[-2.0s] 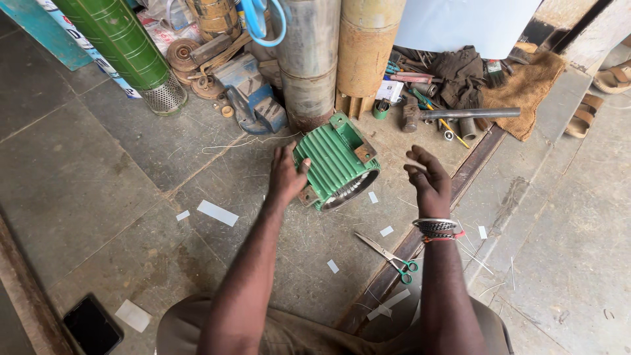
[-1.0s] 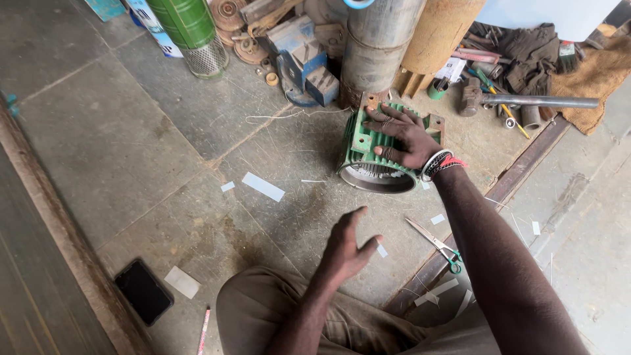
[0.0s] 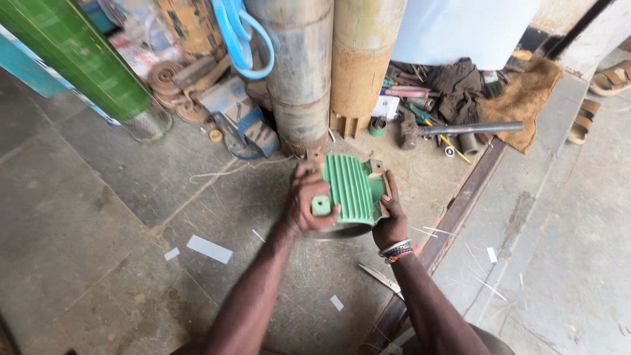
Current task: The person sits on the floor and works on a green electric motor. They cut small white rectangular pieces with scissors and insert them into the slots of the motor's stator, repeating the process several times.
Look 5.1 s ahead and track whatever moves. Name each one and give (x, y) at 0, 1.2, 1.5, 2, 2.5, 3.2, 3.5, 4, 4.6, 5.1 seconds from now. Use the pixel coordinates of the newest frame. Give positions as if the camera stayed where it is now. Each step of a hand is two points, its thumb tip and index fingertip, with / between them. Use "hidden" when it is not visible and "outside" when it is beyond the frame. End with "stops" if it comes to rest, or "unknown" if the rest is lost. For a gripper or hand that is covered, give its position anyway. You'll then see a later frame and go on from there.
green electric motor stator housing: (345, 193) (330, 254) (330, 257) (331, 256) (331, 257) stops
left hand: (336, 207)/(329, 200) (312, 211)/(300, 212) (314, 213)/(301, 215) (315, 213)/(302, 214) (317, 212)/(301, 215) (316, 213)/(300, 216) (318, 216)/(301, 219) (321, 217)/(303, 216) (322, 216)/(305, 214) (316, 216)/(304, 217)
right hand: (384, 201)/(386, 173) (383, 203)/(369, 207) (382, 205)/(368, 209) (383, 204)/(368, 208) (383, 206)/(371, 209) (384, 207)/(370, 209) (385, 211)/(371, 212) stops

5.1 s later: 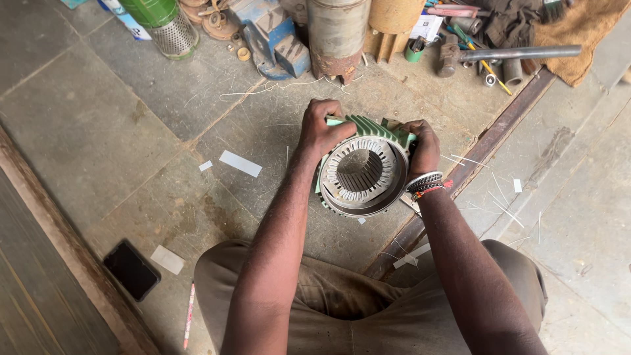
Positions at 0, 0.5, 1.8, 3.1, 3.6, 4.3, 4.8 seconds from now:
green electric motor stator housing: (362, 169) (373, 165) (404, 147) (405, 143) stops
green-handled scissors: (411, 204) (411, 204) (432, 207) (465, 145) (467, 146) (448, 139) (451, 137)
left hand: (349, 125)/(337, 124) (371, 116)/(357, 117) (455, 111)/(443, 90) (455, 106)/(441, 80) (457, 106)/(440, 83) stops
right hand: (419, 124)/(406, 125) (434, 122)/(419, 122) (437, 228)/(441, 213) (488, 174)/(470, 151) (493, 175)/(475, 151) (484, 167)/(460, 149) (488, 159)/(466, 145)

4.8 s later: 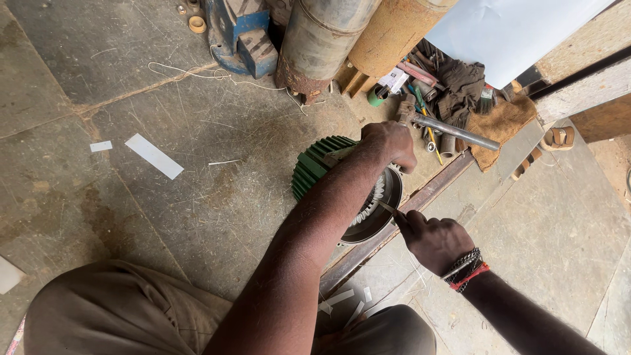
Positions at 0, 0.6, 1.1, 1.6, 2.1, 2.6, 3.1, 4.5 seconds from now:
right hand: (413, 230)/(398, 210) (424, 235)/(400, 211) (408, 231)/(393, 209) (429, 240)/(415, 221) (425, 236)/(407, 210) (407, 227)/(397, 210) (426, 221)/(399, 203) (424, 233)/(410, 215)

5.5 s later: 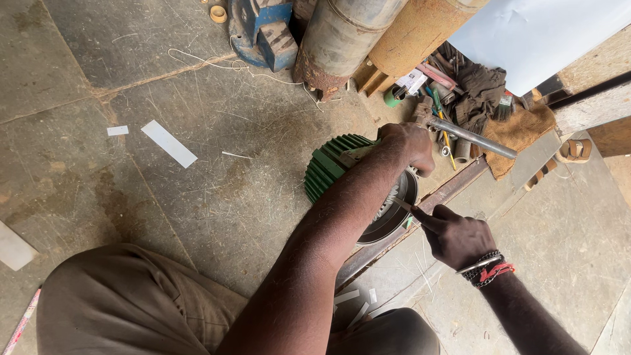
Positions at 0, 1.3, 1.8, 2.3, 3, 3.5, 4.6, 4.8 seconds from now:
green electric motor stator housing: (360, 188) (349, 190) (354, 192) (351, 194) (335, 204) (313, 200) (269, 199) (289, 188)
green-handled scissors: (412, 210) (395, 239) stops
left hand: (415, 174)/(409, 148) (409, 178)/(400, 144) (413, 180)/(403, 152) (402, 180)/(393, 156) (381, 182)/(377, 162) (332, 174)/(328, 159) (227, 211)/(224, 196) (258, 208)/(252, 195)
right hand: (429, 229)/(408, 207) (395, 202)/(412, 190) (404, 206)/(405, 205) (420, 194)/(401, 186) (393, 195)/(382, 199) (376, 214)/(372, 199) (290, 231)/(283, 215) (322, 216)/(314, 205)

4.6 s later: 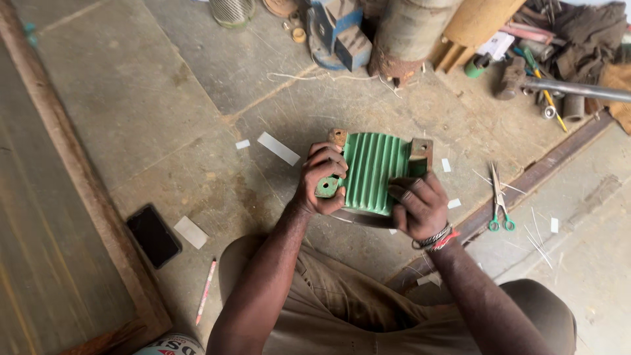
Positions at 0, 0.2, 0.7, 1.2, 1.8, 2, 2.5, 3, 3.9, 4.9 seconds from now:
green electric motor stator housing: (373, 178) (388, 168) (396, 126) (398, 126) (407, 125) (410, 124) stops
narrow white insulation strip: (430, 278) (430, 278) (430, 278) (430, 278) (430, 278) (430, 278) (427, 275) (429, 277) (402, 223) (452, 195)
left hand: (343, 189)/(339, 178) (367, 185)/(361, 175) (386, 139)/(379, 129) (395, 135)/(389, 109) (434, 136)/(421, 117) (445, 146)/(432, 118) (448, 146)/(444, 75) (432, 140)/(407, 81) (405, 224)/(407, 217) (226, 235)/(217, 224)
right hand: (400, 201)/(392, 187) (426, 186)/(418, 176) (442, 139)/(436, 127) (446, 194)/(460, 172) (437, 281)/(430, 256) (439, 276)/(431, 264) (440, 274)/(431, 265) (445, 270)/(433, 262) (421, 242)/(418, 234) (456, 216)/(456, 209)

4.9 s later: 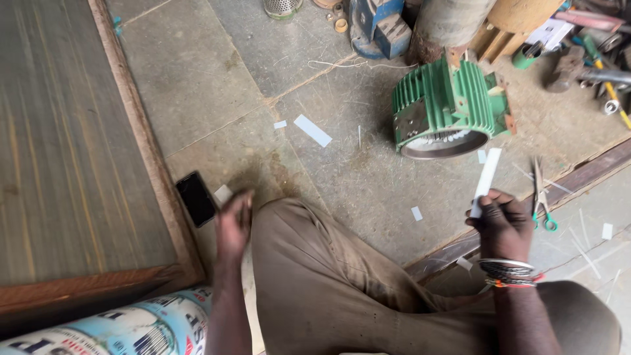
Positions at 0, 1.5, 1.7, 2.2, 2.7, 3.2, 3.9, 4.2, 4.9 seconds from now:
narrow white insulation strip: (485, 182) outside (498, 265) (441, 200) stops
narrow white insulation strip: (504, 297) (504, 297) (504, 297) (531, 248) (467, 197) (472, 190) (456, 196) (465, 196) (467, 196)
wide off-white insulation paper piece: hidden hidden hidden (276, 184) (405, 173) (421, 194) (434, 205) (444, 203) (444, 203)
left hand: (257, 200)/(250, 190) (381, 231)/(376, 227) (363, 226)/(359, 222) (281, 191)/(280, 190) (406, 175)/(406, 169) (425, 194)/(423, 198) (429, 221)/(436, 211) (428, 214)/(430, 209) (427, 216)/(430, 209)
right hand: (486, 203)/(487, 196) (606, 325)/(601, 314) (498, 287)/(497, 287) (509, 260)/(513, 260) (456, 218)/(458, 217) (459, 215)/(458, 211) (443, 216)/(449, 206) (451, 214)/(455, 209) (453, 215)/(457, 207)

